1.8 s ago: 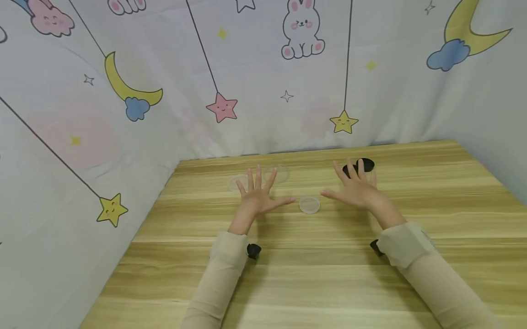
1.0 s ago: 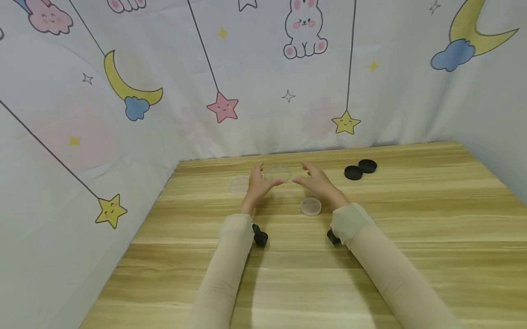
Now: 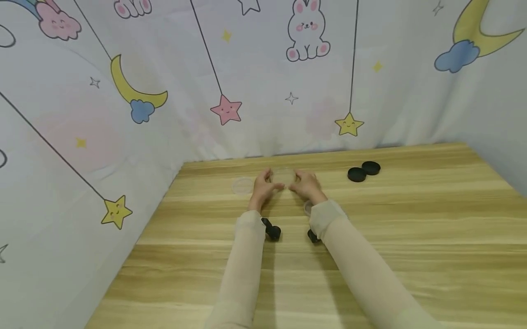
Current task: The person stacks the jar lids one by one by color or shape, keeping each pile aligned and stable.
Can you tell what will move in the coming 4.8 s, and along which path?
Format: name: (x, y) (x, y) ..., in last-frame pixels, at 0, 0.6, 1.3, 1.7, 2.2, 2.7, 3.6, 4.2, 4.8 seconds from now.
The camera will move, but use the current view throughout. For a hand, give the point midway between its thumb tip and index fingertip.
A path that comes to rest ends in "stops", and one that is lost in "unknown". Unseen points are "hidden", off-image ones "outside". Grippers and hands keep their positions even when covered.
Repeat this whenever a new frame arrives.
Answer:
large clear lid: (282, 177) (284, 164) (291, 143) (306, 142) (355, 153) (384, 181) (375, 202) (374, 212) (373, 212)
left hand: (273, 175) (272, 164) (277, 146) (289, 145) (334, 157) (364, 183) (357, 202) (357, 211) (357, 212)
right hand: (287, 176) (289, 165) (301, 145) (316, 140) (365, 149) (392, 177) (381, 198) (381, 207) (379, 207)

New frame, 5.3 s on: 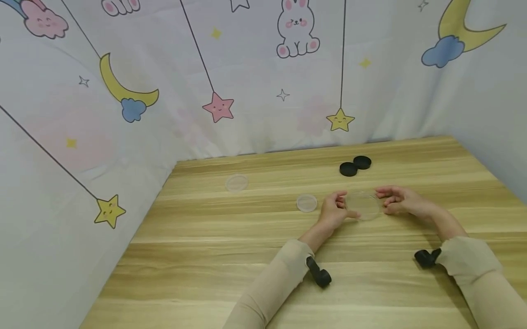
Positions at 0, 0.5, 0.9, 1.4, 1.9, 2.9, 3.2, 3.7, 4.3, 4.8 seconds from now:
medium clear lid: (236, 183) (236, 183) (236, 183) (236, 183) (236, 183) (240, 185) (244, 178) (260, 154) (296, 144) (331, 150)
left hand: (348, 202) (333, 171) (254, 146) (209, 159) (216, 175) (231, 184) (234, 177) (249, 157) (282, 146) (317, 152)

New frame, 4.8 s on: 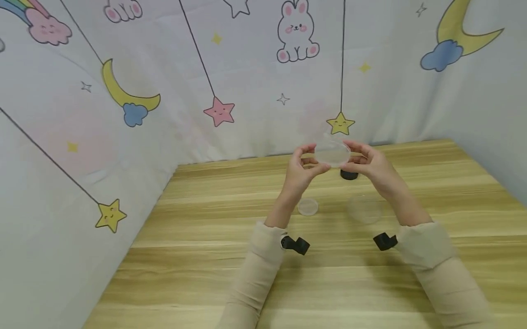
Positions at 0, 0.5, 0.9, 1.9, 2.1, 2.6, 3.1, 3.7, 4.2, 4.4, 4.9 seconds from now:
medium clear lid: (332, 154) (362, 171) (364, 188) (362, 204) (361, 205) (363, 208) stops
left hand: (318, 155) (347, 170) (351, 186) (351, 203) (350, 203) (352, 207) (350, 202) (309, 189) (293, 205) (295, 209) (297, 208)
right hand: (336, 152) (363, 169) (365, 186) (364, 198) (363, 199) (364, 202) (363, 198) (324, 188) (305, 206) stops

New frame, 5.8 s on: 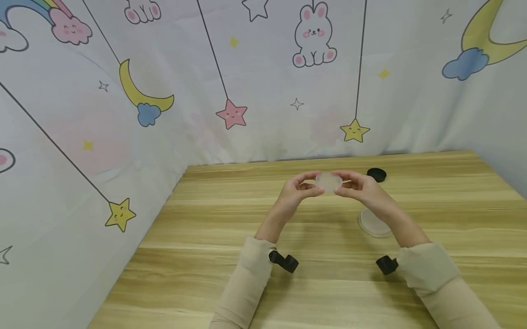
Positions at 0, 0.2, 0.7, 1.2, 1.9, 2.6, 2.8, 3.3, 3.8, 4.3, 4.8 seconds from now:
small clear lid: (329, 182) (333, 181) (351, 187) (376, 207) (376, 217) stops
left hand: (317, 181) (321, 181) (339, 187) (363, 205) (364, 216) (365, 217) (365, 217) (364, 217) (349, 194) (345, 183) (351, 185)
right hand: (328, 181) (333, 179) (349, 187) (373, 204) (373, 214) (376, 215) (378, 215) (377, 213) (379, 188) (372, 182) (365, 183)

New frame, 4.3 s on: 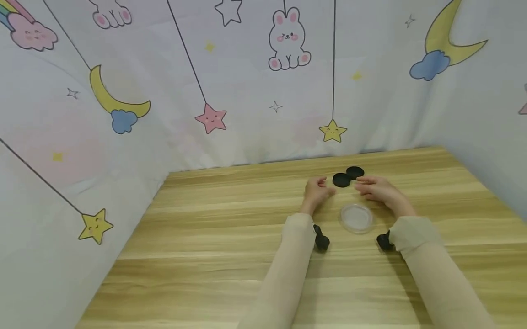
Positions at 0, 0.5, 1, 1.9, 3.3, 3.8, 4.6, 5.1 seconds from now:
black jar lid: (342, 180) (342, 180) (337, 179) (319, 176) (276, 224) (277, 229) stops
left hand: (325, 183) (331, 184) (329, 181) (306, 181) (267, 222) (268, 227) (268, 227) (281, 178)
right hand: (350, 181) (344, 181) (339, 179) (322, 174) (275, 221) (277, 226) (278, 225) (285, 191)

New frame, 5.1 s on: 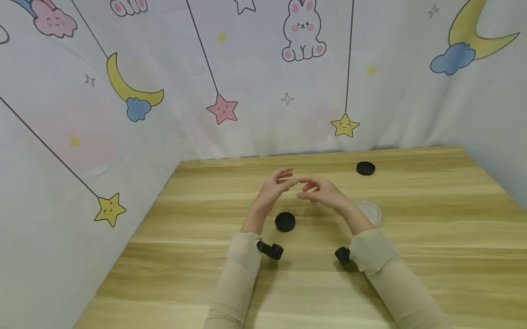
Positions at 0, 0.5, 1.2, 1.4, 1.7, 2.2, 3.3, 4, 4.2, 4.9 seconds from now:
black jar lid: (366, 168) (366, 168) (366, 168) (366, 168) (364, 170) (365, 175) (359, 165) (342, 148) (331, 149) (307, 162)
left hand: (291, 172) (339, 156) (343, 168) (350, 171) (353, 172) (353, 176) (347, 166) (330, 149) (319, 151) (296, 163)
right hand: (295, 185) (356, 158) (369, 168) (365, 170) (364, 172) (361, 175) (357, 166) (342, 149) (332, 151) (308, 163)

